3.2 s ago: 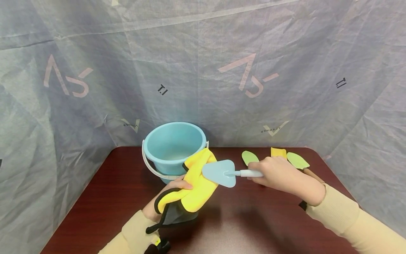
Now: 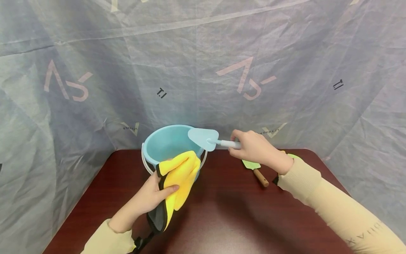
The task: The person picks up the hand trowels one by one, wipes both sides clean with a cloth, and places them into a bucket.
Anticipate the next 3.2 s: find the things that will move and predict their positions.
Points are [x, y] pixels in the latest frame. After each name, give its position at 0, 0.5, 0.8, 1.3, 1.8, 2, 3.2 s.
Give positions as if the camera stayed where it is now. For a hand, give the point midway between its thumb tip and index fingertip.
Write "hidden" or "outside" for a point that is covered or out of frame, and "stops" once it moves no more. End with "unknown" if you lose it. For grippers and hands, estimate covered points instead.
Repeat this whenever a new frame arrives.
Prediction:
light blue plastic trowel: hidden [194, 140] [187, 143] [180, 153] [183, 158] [182, 159] hidden
yellow and gray cloth: hidden [189, 186] [197, 189] [201, 194] [201, 196] [202, 196] [196, 194]

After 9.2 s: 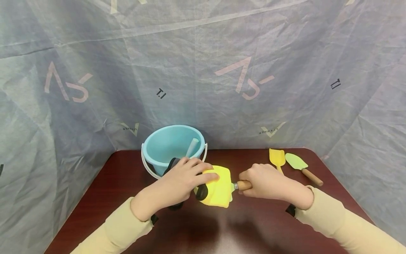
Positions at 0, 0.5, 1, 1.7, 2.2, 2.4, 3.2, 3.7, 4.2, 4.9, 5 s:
yellow and gray cloth: [207, 186] [207, 185] [206, 185] [202, 187] [197, 188] [195, 188] [185, 191] [179, 195] [171, 192] [194, 184] [198, 184]
left hand: [203, 179] [203, 182] [203, 182] [198, 183] [192, 182] [190, 182] [180, 184] [173, 189] [166, 186] [189, 175] [193, 175]
right hand: [247, 190] [248, 189] [251, 188] [256, 188] [257, 190] [258, 190] [259, 191] [258, 193] stops

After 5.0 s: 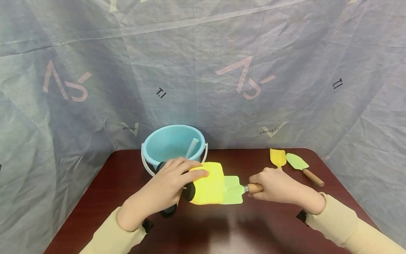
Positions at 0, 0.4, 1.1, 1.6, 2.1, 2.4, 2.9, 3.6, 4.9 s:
yellow and gray cloth: [199, 185] [210, 186] [215, 189] [214, 189] [211, 189] [206, 188] [201, 190] [191, 191] [177, 186]
left hand: [194, 176] [205, 177] [212, 187] [210, 187] [207, 187] [202, 185] [196, 185] [186, 184] [172, 179]
right hand: [256, 195] [253, 194] [253, 193] [254, 193] [255, 192] [257, 191] [259, 192] [263, 191] [260, 194]

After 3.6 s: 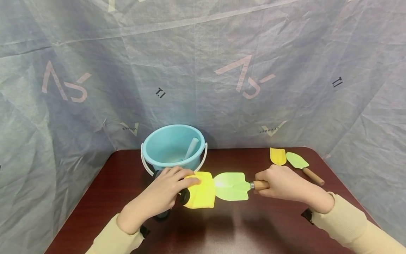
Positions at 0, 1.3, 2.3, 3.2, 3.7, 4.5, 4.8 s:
yellow and gray cloth: [191, 190] [177, 186] [206, 174] [214, 181] [214, 183] [210, 183] [207, 183]
left hand: [186, 184] [172, 179] [200, 168] [214, 178] [217, 179] [213, 180] [210, 179]
right hand: [263, 190] [260, 193] [257, 195] [254, 195] [255, 193] [257, 194] [259, 193]

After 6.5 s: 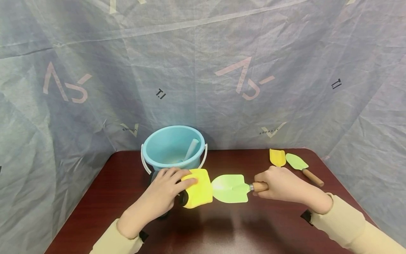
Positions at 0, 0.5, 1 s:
green trowel with wooden handle: [242, 188] [245, 184] [246, 178]
right hand: [261, 193] [265, 189] [271, 180]

